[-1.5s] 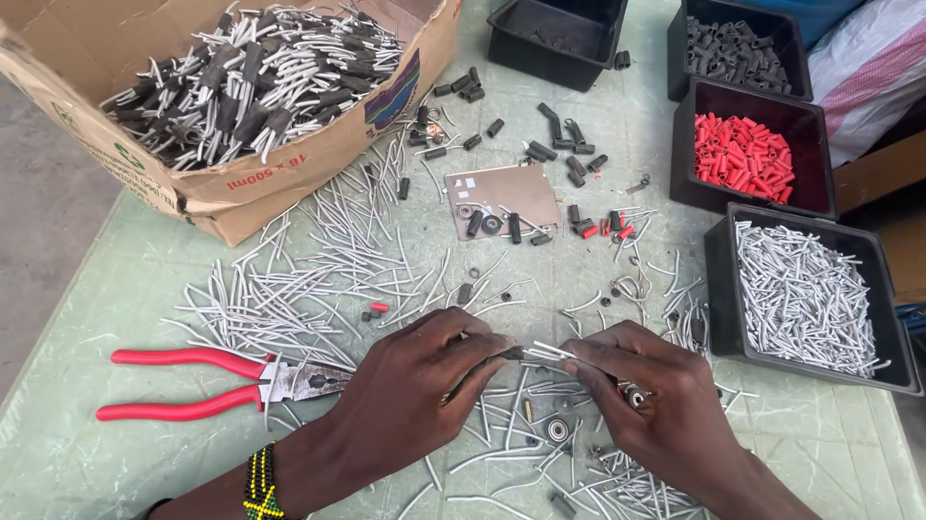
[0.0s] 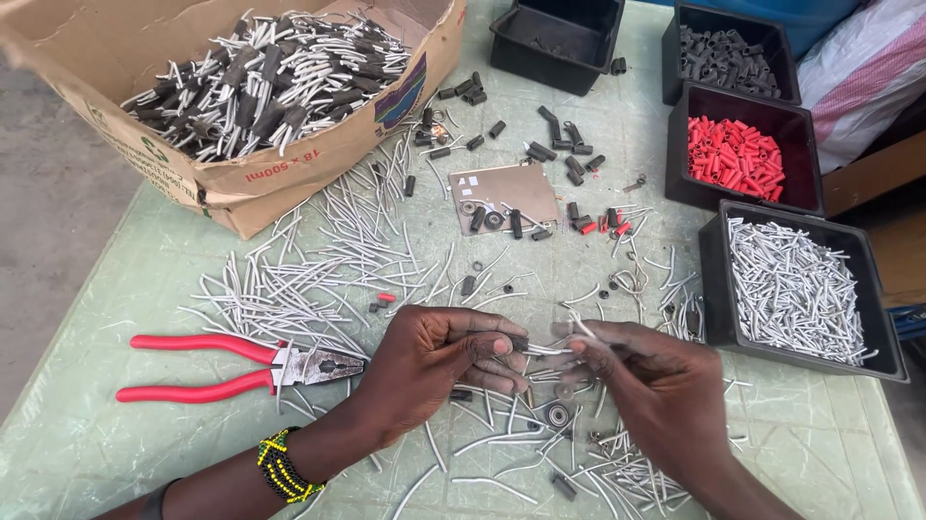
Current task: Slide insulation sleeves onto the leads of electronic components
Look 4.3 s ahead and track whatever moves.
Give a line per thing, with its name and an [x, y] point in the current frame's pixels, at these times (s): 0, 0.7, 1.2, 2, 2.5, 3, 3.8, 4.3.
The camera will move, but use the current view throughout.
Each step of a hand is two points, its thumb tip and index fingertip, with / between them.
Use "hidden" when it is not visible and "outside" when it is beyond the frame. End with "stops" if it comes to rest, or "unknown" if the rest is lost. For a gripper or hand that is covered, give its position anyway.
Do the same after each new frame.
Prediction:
black sleeve with white wires: [518, 344] [523, 351] [521, 353] [519, 342] [531, 353] [527, 361] [488, 298] [509, 322]
short white wire: [582, 326] [578, 357] [576, 369] [563, 353] [559, 360] hidden hidden hidden
left hand: [509, 341]/[525, 336] [520, 352]/[530, 346] [520, 357]/[534, 348] [514, 344]/[527, 338] [520, 354]/[534, 346] [521, 358]/[532, 351] [491, 309]/[500, 289] [506, 335]/[513, 313]
right hand: [579, 350]/[571, 335] [574, 364]/[572, 338] [570, 373]/[564, 345] [583, 357]/[588, 338] [577, 358]/[579, 354] [544, 375]/[545, 361] [540, 407]/[554, 370] [581, 368]/[585, 347]

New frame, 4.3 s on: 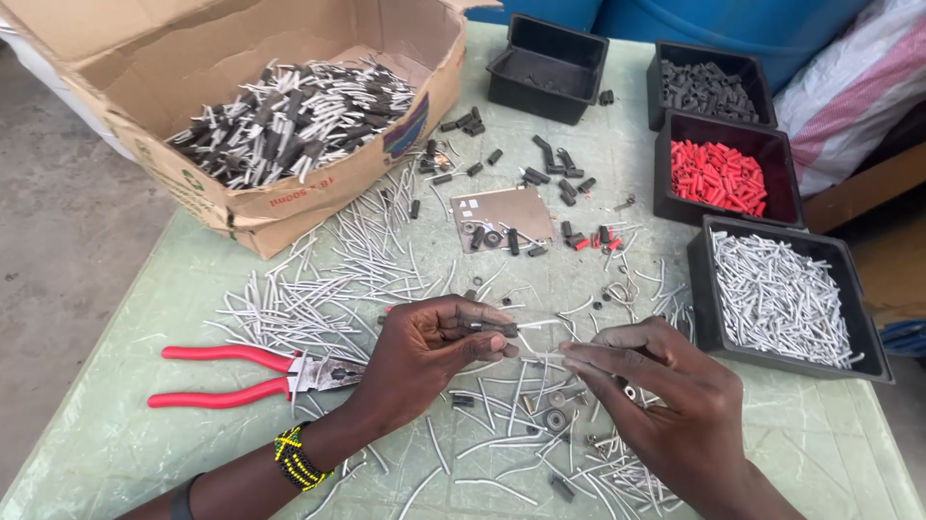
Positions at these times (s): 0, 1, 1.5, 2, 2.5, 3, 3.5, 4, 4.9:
left hand: [502, 342]/[509, 323] [503, 340]/[515, 341] [507, 350]/[516, 344] [520, 344]/[528, 330] [343, 69]/[352, 75] [500, 136]/[503, 116] [431, 200]/[468, 171] [387, 274]/[410, 257] [409, 328]/[415, 323]
right hand: [570, 368]/[571, 348] [575, 363]/[550, 339] [556, 366]/[546, 322] [563, 368]/[556, 315] [598, 412]/[583, 381] [558, 460]/[544, 431] [570, 467]/[551, 445] [551, 465]/[534, 434] [526, 425]/[507, 394]

